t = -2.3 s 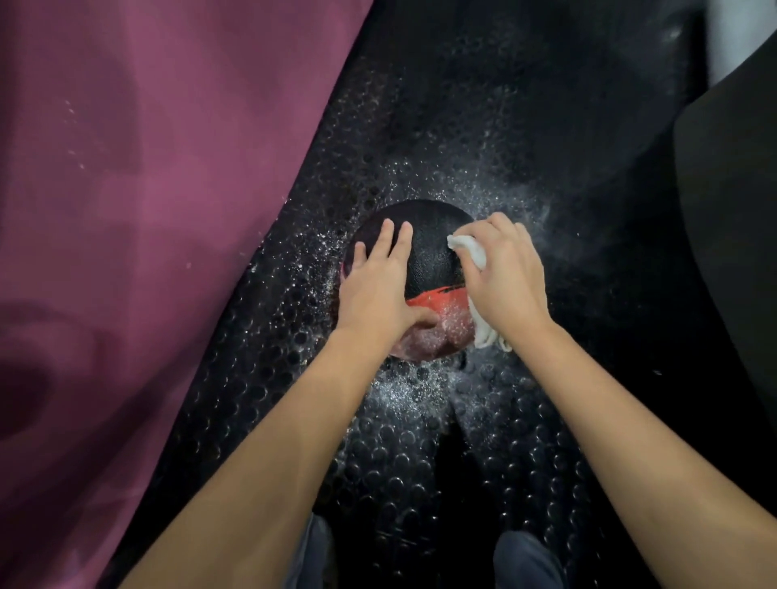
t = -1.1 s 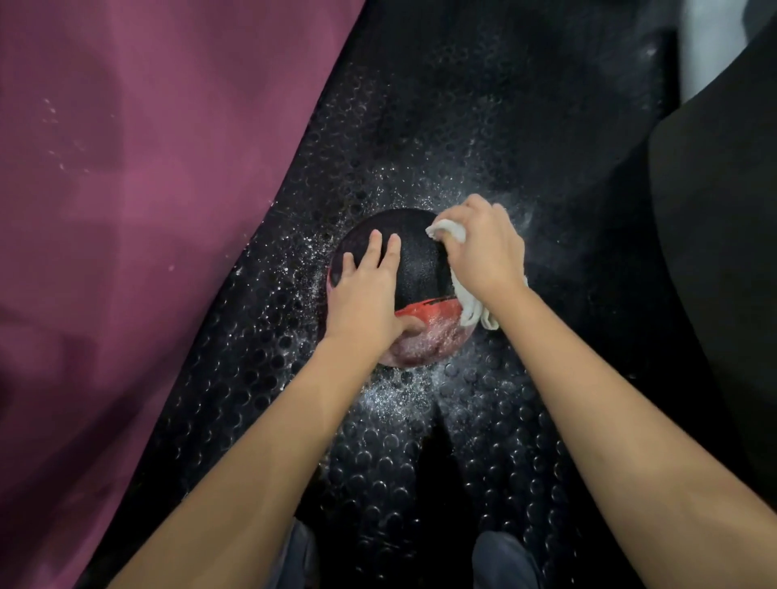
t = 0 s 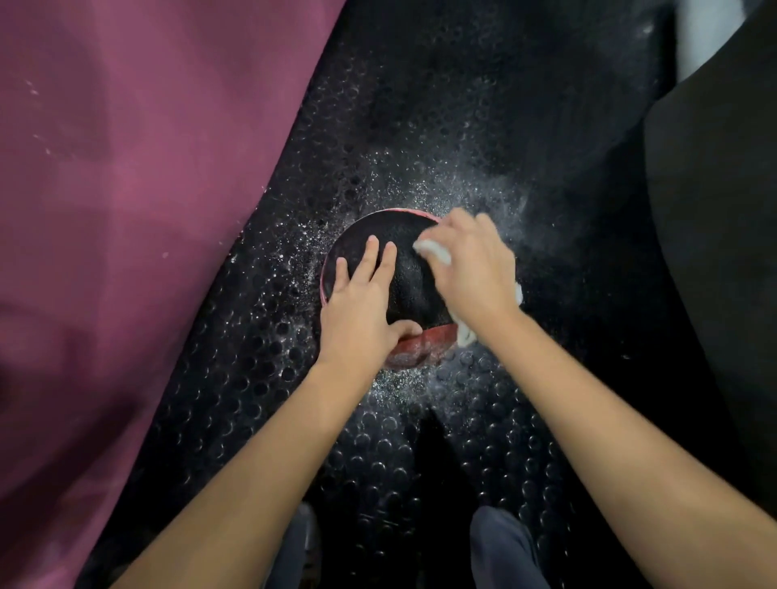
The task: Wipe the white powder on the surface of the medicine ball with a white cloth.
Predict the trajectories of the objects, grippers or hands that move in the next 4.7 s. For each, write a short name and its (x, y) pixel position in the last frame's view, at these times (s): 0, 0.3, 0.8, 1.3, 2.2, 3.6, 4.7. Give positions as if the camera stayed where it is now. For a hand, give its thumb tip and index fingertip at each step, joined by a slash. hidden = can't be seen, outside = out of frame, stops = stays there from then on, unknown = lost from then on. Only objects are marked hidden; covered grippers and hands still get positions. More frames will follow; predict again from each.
black and red medicine ball: (399, 288) (407, 288) (412, 291) (412, 292) (397, 291) (400, 272) (401, 268)
white cloth: (447, 273) (466, 278) (469, 279) (480, 272) (455, 292) (454, 277) (444, 286)
left hand: (419, 323)/(386, 235) (428, 327)/(400, 238) (435, 332)/(414, 245) (433, 330)/(412, 241) (408, 331)/(396, 235) (418, 319)/(404, 216) (418, 308)/(401, 206)
right hand: (422, 241)/(415, 243) (434, 220)/(431, 221) (436, 219)/(427, 224) (454, 217)/(449, 218) (430, 231)/(425, 239) (435, 227)/(428, 228) (432, 263)/(424, 267)

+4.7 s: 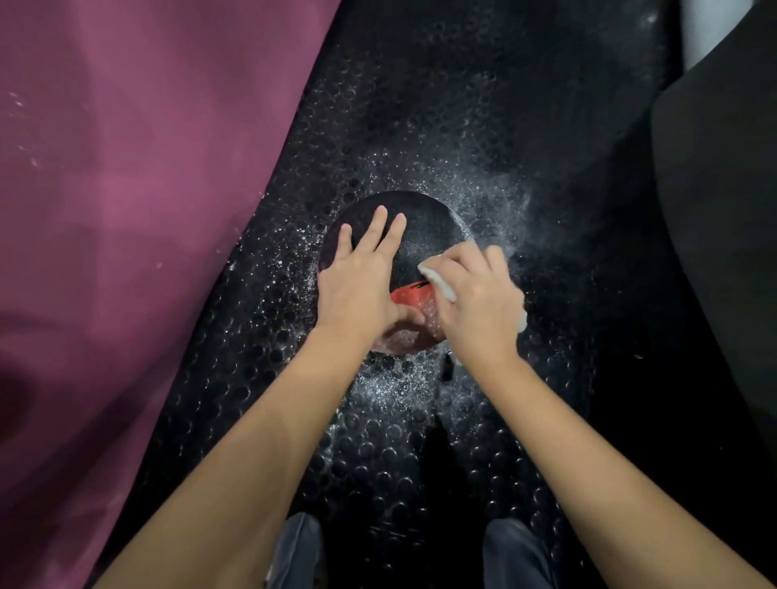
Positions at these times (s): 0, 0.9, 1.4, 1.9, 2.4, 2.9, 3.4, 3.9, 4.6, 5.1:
black and red medicine ball: (399, 272) (399, 274) (399, 274) (398, 281) (396, 293) (400, 294) (400, 296) (394, 290) (392, 290) (397, 285)
white cloth: (444, 289) (463, 267) (449, 273) (463, 293) (463, 319) (476, 309) (471, 291) (464, 276) (437, 275) (452, 278)
left hand: (418, 313)/(398, 207) (427, 311)/(409, 214) (423, 302)/(407, 207) (426, 286)/(403, 223) (402, 259)/(397, 229) (402, 259)/(400, 230) (409, 264)/(405, 234) (390, 255)/(386, 221) (383, 259)/(389, 227) (424, 331)/(395, 210)
right hand: (431, 266)/(423, 270) (446, 244)/(444, 246) (435, 256)/(426, 259) (444, 234)/(439, 236) (460, 270)/(444, 264) (472, 255)/(456, 251) (454, 230)/(441, 232) (450, 215)/(444, 213) (423, 272)/(413, 265) (424, 223)/(416, 219)

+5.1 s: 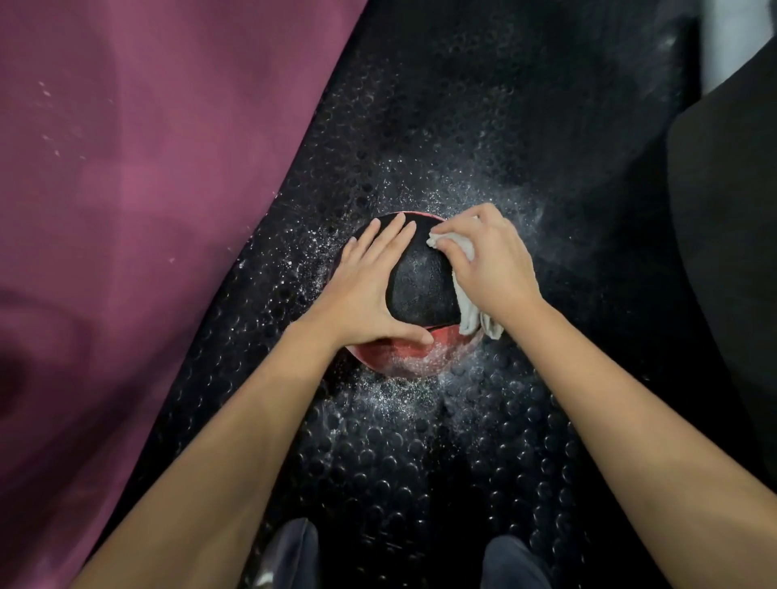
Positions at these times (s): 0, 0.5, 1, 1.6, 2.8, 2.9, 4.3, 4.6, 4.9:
black and red medicine ball: (410, 293) (416, 292) (419, 293) (414, 284) (395, 309) (399, 311) (397, 300) (390, 301) (384, 296)
white cloth: (465, 289) (460, 268) (474, 300) (449, 273) (447, 335) (462, 318) (452, 292) (433, 309) (433, 314)
left hand: (435, 341)/(411, 217) (449, 340)/(426, 215) (453, 353)/(433, 220) (428, 338)/(399, 209) (393, 260)/(395, 235) (397, 265)/(395, 239) (401, 265)/(399, 235) (373, 270)/(372, 238) (367, 256)/(365, 225)
right hand: (440, 232)/(432, 228) (441, 250)/(435, 252) (455, 245)/(445, 246) (437, 261)/(430, 264) (426, 292)/(419, 286) (449, 254)/(441, 251) (435, 230)/(426, 228) (414, 252)/(409, 251) (409, 297)/(404, 294)

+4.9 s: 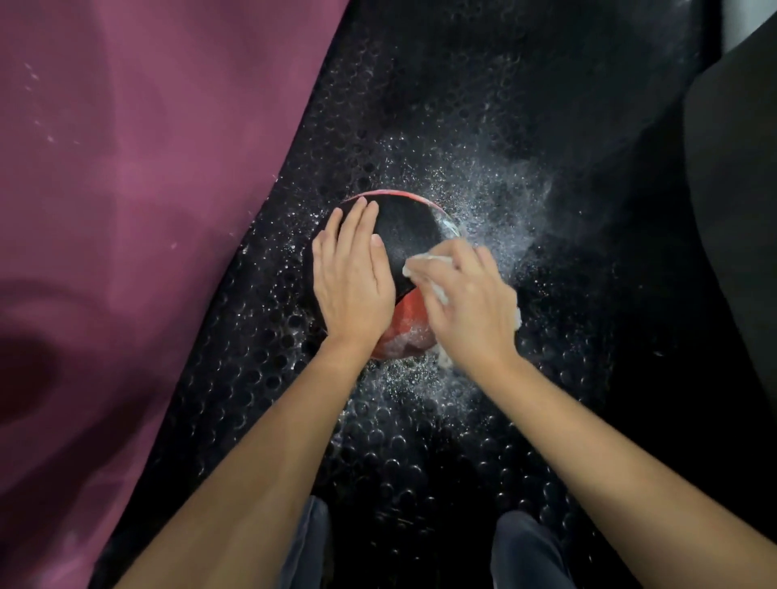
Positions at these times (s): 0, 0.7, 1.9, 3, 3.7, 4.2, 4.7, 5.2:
white cloth: (437, 291) (439, 282) (454, 282) (447, 309) (453, 280) (447, 298) (453, 308) (457, 303)
left hand: (368, 234)/(366, 203) (371, 236)/(365, 205) (378, 246)/(377, 212) (384, 233)/(385, 205) (404, 236)/(399, 208) (394, 225)/(393, 198) (396, 237)/(396, 207) (403, 248)/(403, 216)
right hand: (413, 274)/(408, 271) (422, 218)/(415, 219) (438, 218)/(430, 218) (431, 259)/(427, 254) (439, 224)/(432, 221) (429, 263)/(424, 259) (434, 265)/(426, 256) (433, 257)/(428, 254)

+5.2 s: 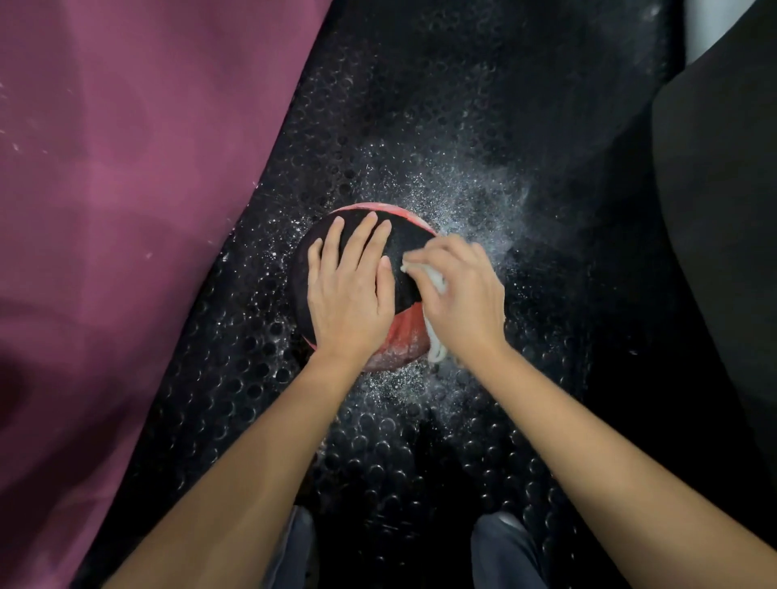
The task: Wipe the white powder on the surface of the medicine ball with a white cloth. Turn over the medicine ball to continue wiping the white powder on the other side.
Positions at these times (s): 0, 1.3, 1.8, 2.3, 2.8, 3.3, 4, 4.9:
black and red medicine ball: (371, 287) (374, 284) (391, 288) (392, 289) (392, 287) (394, 286) (409, 292) (416, 297)
white cloth: (433, 308) (437, 315) (462, 323) (464, 311) (467, 344) (460, 280) (453, 276) (486, 301)
left hand: (379, 255)/(380, 224) (385, 252)/(383, 221) (422, 262)/(418, 232) (427, 271)/(425, 240) (417, 282)/(371, 220) (437, 323)/(336, 241) (456, 346)/(366, 242) (450, 350)/(376, 229)
right hand: (409, 263)/(404, 260) (421, 270)/(414, 265) (442, 279)/(435, 275) (455, 258)/(447, 254) (456, 294)/(462, 287) (447, 244)/(439, 237) (440, 278)/(432, 273) (474, 248)/(467, 242)

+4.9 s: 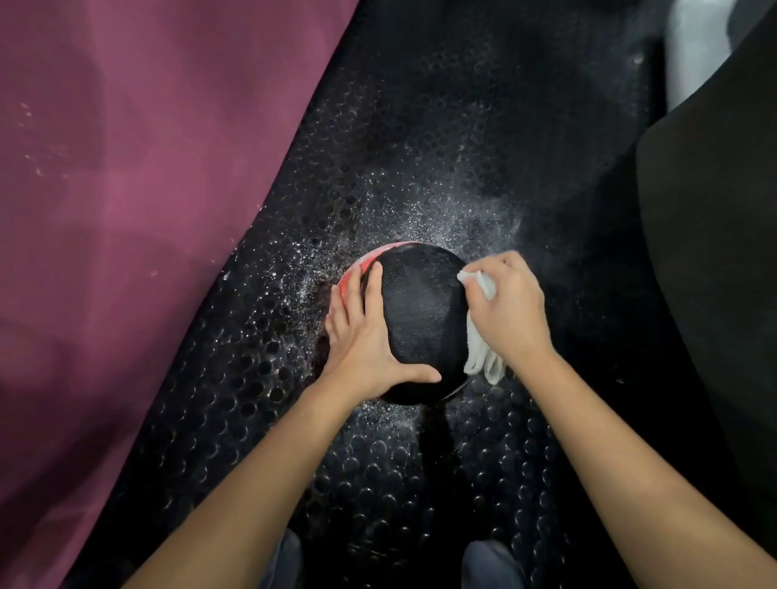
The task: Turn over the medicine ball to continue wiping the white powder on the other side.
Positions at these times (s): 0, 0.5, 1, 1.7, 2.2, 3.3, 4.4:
black and red medicine ball: (410, 323) (414, 332) (418, 331) (423, 343) (425, 346) (428, 330) (429, 332)
white cloth: (477, 329) (464, 335) (479, 335) (477, 326) (493, 334) (467, 299) (477, 315)
left hand: (442, 375)/(375, 257) (440, 393)/(381, 269) (443, 379)/(389, 254) (461, 399)/(388, 277) (460, 407)/(394, 279) (467, 381)/(400, 258) (447, 399)/(405, 268)
right hand: (466, 278)/(461, 272) (442, 308)/(439, 302) (470, 280)/(466, 278) (445, 279)/(440, 273) (470, 275)/(468, 277) (439, 264)/(415, 253) (469, 270)/(452, 265)

